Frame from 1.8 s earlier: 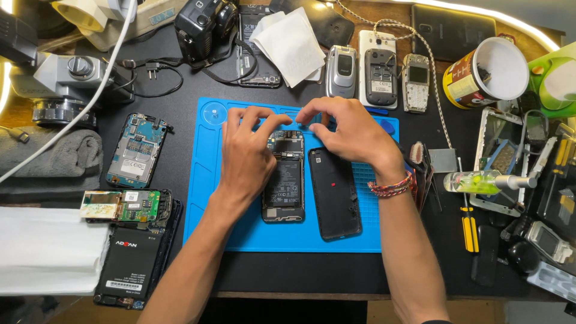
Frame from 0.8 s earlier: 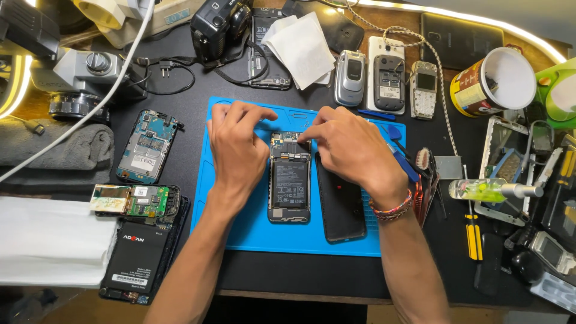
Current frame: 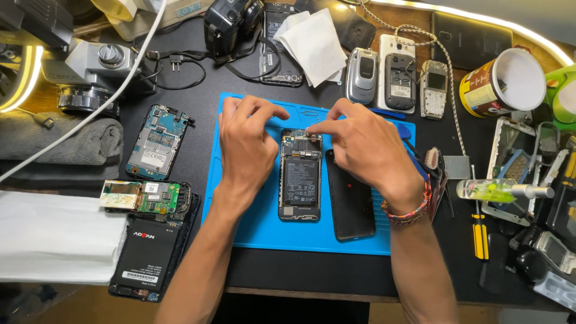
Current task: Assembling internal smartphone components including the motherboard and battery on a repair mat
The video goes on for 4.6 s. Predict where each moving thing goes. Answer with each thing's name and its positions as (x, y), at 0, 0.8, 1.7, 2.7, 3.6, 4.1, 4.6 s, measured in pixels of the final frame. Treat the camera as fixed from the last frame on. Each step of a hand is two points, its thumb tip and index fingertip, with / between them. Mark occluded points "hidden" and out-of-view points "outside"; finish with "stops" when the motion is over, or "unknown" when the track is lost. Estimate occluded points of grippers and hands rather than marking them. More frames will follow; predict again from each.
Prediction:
left hand: (252, 133)/(286, 121) (266, 135)/(297, 129) (303, 150)/(302, 119) (299, 147)/(304, 128) (300, 146)/(304, 129) (319, 159)/(313, 127) (320, 167)/(317, 131)
right hand: (340, 134)/(314, 141) (346, 134)/(317, 141) (336, 145)/(328, 140) (332, 149)/(332, 148) (326, 153)/(324, 144) (327, 154)/(325, 144) (330, 154)/(330, 144)

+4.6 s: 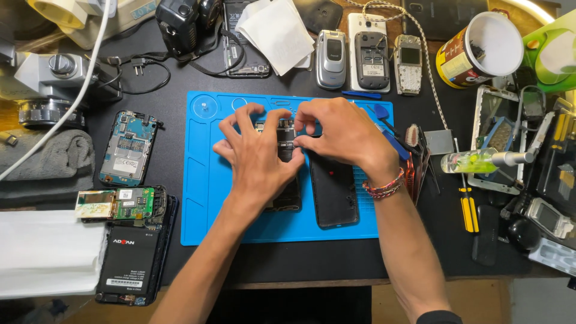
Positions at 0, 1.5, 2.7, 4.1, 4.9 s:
left hand: (293, 155)/(285, 119) (339, 172)/(353, 159) (306, 154)/(330, 152) (311, 155)/(330, 158) (303, 160)/(264, 104)
right hand: (302, 141)/(301, 131) (362, 168)/(358, 163) (347, 171)/(344, 164) (370, 166)/(371, 166) (337, 161)/(339, 158)

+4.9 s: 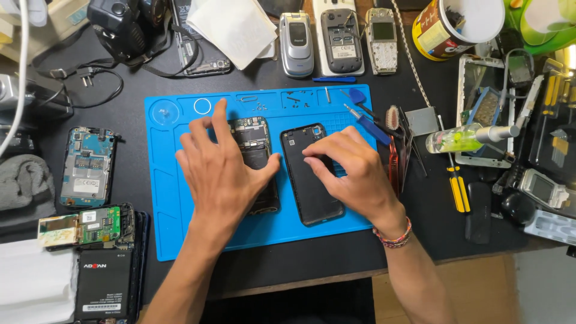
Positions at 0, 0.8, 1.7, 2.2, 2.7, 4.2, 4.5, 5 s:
opened smartphone with exposed motherboard and battery: (255, 165) (280, 175) (292, 181) (295, 184) (295, 194) (296, 188) stops
tiny black camera module: hidden (336, 148) (316, 164) (314, 167) (329, 161) (318, 172) stops
left hand: (275, 158)/(222, 104) (294, 194)/(285, 118) (299, 208)/(298, 137) (298, 209)/(302, 143) (295, 220)/(307, 160) (298, 210)/(309, 186) (300, 208)/(306, 176) (299, 209)/(311, 185)
right hand: (306, 157)/(308, 154) (340, 150)/(341, 142) (322, 169)/(318, 162) (322, 173)/(317, 168) (337, 161)/(334, 156) (330, 179)/(322, 171) stops

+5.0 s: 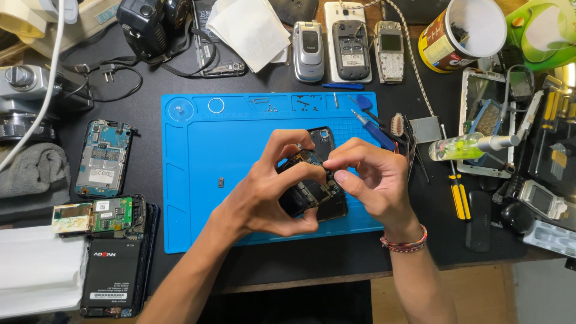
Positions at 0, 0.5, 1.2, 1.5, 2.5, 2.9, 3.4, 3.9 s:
opened smartphone with exposed motherboard and battery: (304, 185) (303, 184) (298, 182) (297, 181) (307, 164) (287, 161) (259, 162) (258, 170)
tiny black camera module: (326, 167) hidden hidden hidden (365, 142) (349, 135) (343, 138) (343, 138)
left hand: (309, 205)/(322, 181) (309, 204)/(317, 179) (320, 193)/(308, 184) (319, 191)/(309, 182) (319, 174)/(317, 141) (303, 159)/(288, 119) (281, 154)/(246, 105) (276, 151)/(234, 112)
right hand: (336, 174)/(328, 167) (341, 182)/(332, 167) (327, 201)/(335, 183) (327, 198)/(336, 181) (362, 144)/(364, 137) (352, 139)/(348, 129) (286, 189)/(281, 148) (279, 185)/(280, 158)

